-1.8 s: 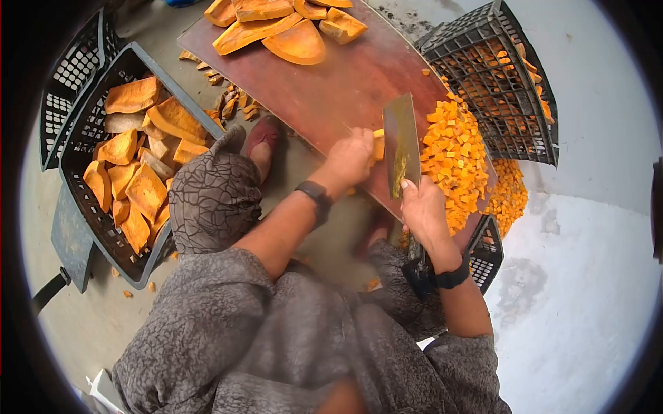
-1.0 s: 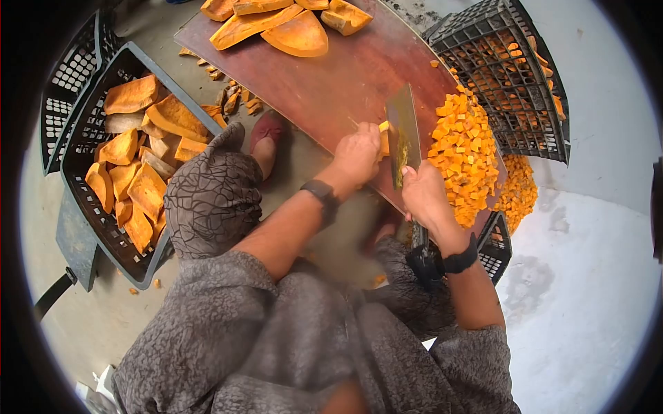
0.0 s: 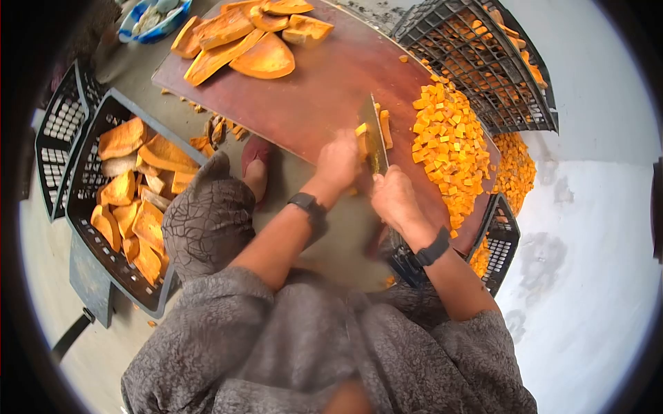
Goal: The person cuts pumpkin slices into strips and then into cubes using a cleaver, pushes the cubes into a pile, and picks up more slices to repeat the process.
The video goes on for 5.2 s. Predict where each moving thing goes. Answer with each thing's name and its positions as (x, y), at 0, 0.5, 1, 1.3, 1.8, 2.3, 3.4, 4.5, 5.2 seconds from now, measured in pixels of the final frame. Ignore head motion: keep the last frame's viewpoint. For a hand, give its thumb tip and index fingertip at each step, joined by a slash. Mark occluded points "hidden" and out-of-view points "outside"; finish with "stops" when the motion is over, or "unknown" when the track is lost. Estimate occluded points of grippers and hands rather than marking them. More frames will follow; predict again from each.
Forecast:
steel cleaver: (373, 135) (379, 119) (379, 135) (380, 146) (377, 151) (368, 131) (374, 141) (364, 129) (383, 133)
right hand: (377, 174)/(385, 181) (379, 154)/(385, 159) (388, 176)/(397, 183) (384, 183)/(391, 191) (385, 189)/(395, 197) (378, 169)/(389, 174) (382, 181)/(392, 187) (367, 171)/(377, 174) (386, 170)/(394, 178)

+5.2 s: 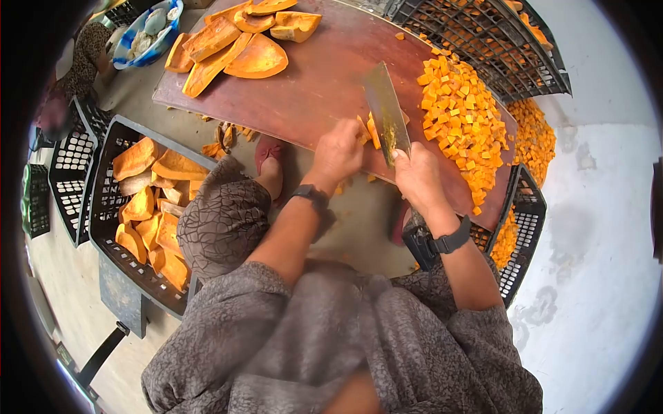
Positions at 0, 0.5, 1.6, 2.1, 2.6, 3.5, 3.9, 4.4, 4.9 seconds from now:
steel cleaver: (386, 114) (431, 149) (440, 163) (438, 164) (441, 166) (428, 162) (415, 147) (434, 148) (440, 165)
short pumpkin strip: hidden (367, 137) (362, 139) (399, 159) (405, 149) (401, 154) (399, 152) hidden hidden
pumpkin strip: hidden (377, 123) (377, 123) (377, 123) (377, 123) (377, 123) (377, 123) (375, 113) (389, 140)
left hand: (357, 139)/(361, 130) (364, 143)/(369, 121) (354, 149)/(361, 132) (393, 163)/(399, 159) (400, 152)/(406, 145) (400, 154)/(403, 150) (399, 157)/(404, 149) (368, 124)/(373, 110) (379, 145)/(384, 138)
right hand: (395, 151)/(405, 158) (430, 182)/(434, 192) (429, 200)/(432, 201) (427, 202)/(430, 204) (432, 202)/(436, 202) (429, 203)/(435, 207) (418, 188)/(424, 193) (434, 186)/(438, 193) (437, 200)/(440, 207)

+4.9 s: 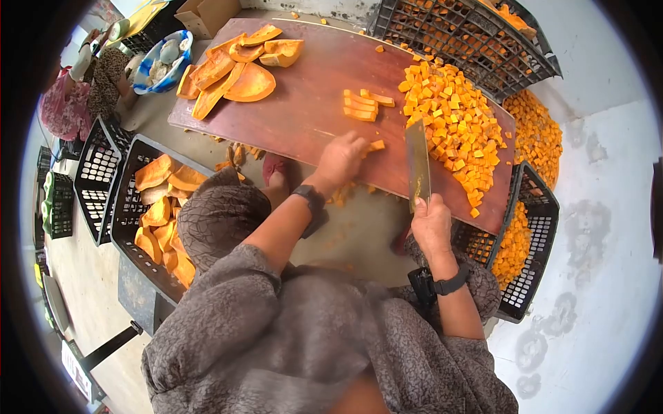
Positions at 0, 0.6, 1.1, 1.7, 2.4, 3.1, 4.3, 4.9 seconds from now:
steel cleaver: (418, 164) (396, 156) (399, 150) (395, 139) (412, 160) (387, 143) (403, 133) (387, 134)
pumpkin strip: (372, 147) (382, 158) (381, 157) hidden hidden hidden hidden hidden
pumpkin strip: (359, 115) (359, 115) (359, 115) (359, 115) (373, 127) (376, 154) (384, 156) (381, 157)
left hand: (359, 151)/(363, 144) (369, 163)/(374, 156) (371, 161)/(373, 156) (370, 163)/(375, 157) (359, 135)/(359, 125) (366, 164)/(366, 160) (373, 164)/(374, 158) (374, 165)/(374, 160)
right hand: (418, 199)/(424, 206) (402, 195)/(409, 198) (404, 189)/(413, 193) (395, 179)/(404, 182) (411, 199)/(420, 203) (392, 183)/(401, 187) (405, 170)/(413, 177) (392, 172)/(400, 174)

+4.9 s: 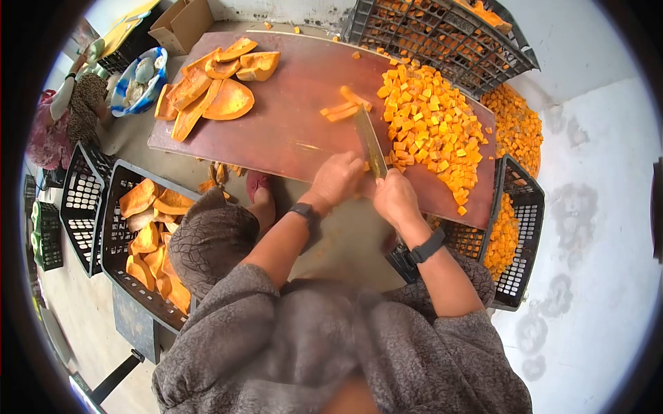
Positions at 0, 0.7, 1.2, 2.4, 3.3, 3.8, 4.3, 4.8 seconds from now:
steel cleaver: (370, 143) (378, 173) (391, 161) (365, 150) (360, 149) (382, 137) (372, 173) (400, 165)
pumpkin strip: (343, 114) (348, 114) (361, 152) (355, 161) hidden hidden hidden hidden
pumpkin strip: (355, 98) (355, 98) (355, 98) (355, 98) (355, 98) (355, 98) (368, 94) (339, 129)
left hand: (360, 174)/(358, 169) (335, 127)/(335, 109) (345, 164)/(347, 157) (344, 167)/(350, 161) (347, 168)/(350, 163) (342, 148)/(349, 137) (350, 107)/(362, 90) (319, 141)/(325, 128)
right hand: (378, 180)/(386, 182) (388, 209)/(398, 212) (398, 199)/(407, 205) (376, 190)/(386, 192) (371, 189)/(381, 189) (390, 176)/(400, 180) (385, 215)/(397, 216) (405, 200)/(413, 206)

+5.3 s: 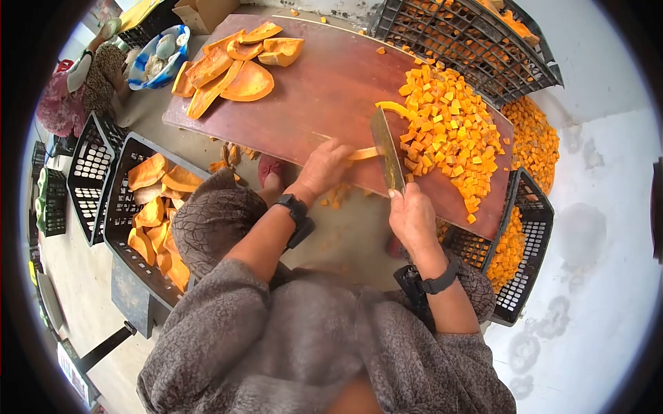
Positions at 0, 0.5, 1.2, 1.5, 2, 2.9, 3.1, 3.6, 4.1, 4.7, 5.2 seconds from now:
steel cleaver: (387, 150) (374, 148) (366, 133) (384, 123) (375, 144) (369, 140) (364, 124) (372, 138) (366, 122) (386, 158) (409, 155)
left hand: (347, 162)/(353, 152) (348, 163)/(352, 154) (347, 163)/(351, 155) (349, 165)/(352, 159) (352, 163)/(353, 155) (352, 164)/(353, 160) (352, 164)/(353, 160) (355, 163)/(359, 157) (355, 163)/(359, 159) (363, 101)/(377, 83) (368, 113)/(377, 102)
right hand: (393, 193)/(404, 198) (383, 191)/(393, 195) (369, 173)/(379, 174) (385, 158)/(396, 162) (383, 187)/(391, 189) (376, 181)/(386, 184) (369, 161)/(380, 162) (376, 181)/(388, 185) (372, 158)/(377, 160) (391, 201)/(402, 206) (412, 198)/(420, 202)

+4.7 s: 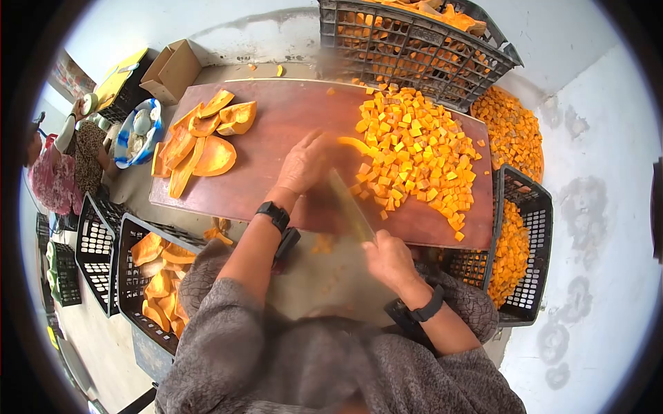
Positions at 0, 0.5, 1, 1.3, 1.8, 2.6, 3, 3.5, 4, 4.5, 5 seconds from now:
steel cleaver: (350, 205) (375, 195) (363, 196) (342, 195) (339, 175) (341, 176) (333, 190) (332, 174) (329, 194) (326, 175) (357, 210)
curved pumpkin strip: (354, 143) (345, 149) (330, 193) (326, 201) (328, 204) (329, 203) (327, 205) (328, 205) hidden hidden hidden
left hand: (318, 153)/(326, 132) (328, 161)/(335, 147) (319, 207)/(322, 195) (317, 208)/(321, 201) (321, 212)/(319, 207) (323, 213)/(321, 209) (321, 212)/(323, 207) (324, 212)/(325, 206) (323, 212)/(323, 208) (322, 210)/(326, 202) (318, 205)/(318, 193)
right hand: (364, 246)/(377, 247) (386, 236)/(396, 238) (374, 237)/(384, 241) (358, 235)/(368, 237) (352, 212)/(359, 213) (350, 213)/(361, 213) (349, 229)/(359, 231) (344, 209)/(354, 211) (343, 234)/(353, 236) (341, 210)/(351, 211) (376, 242)/(387, 241)

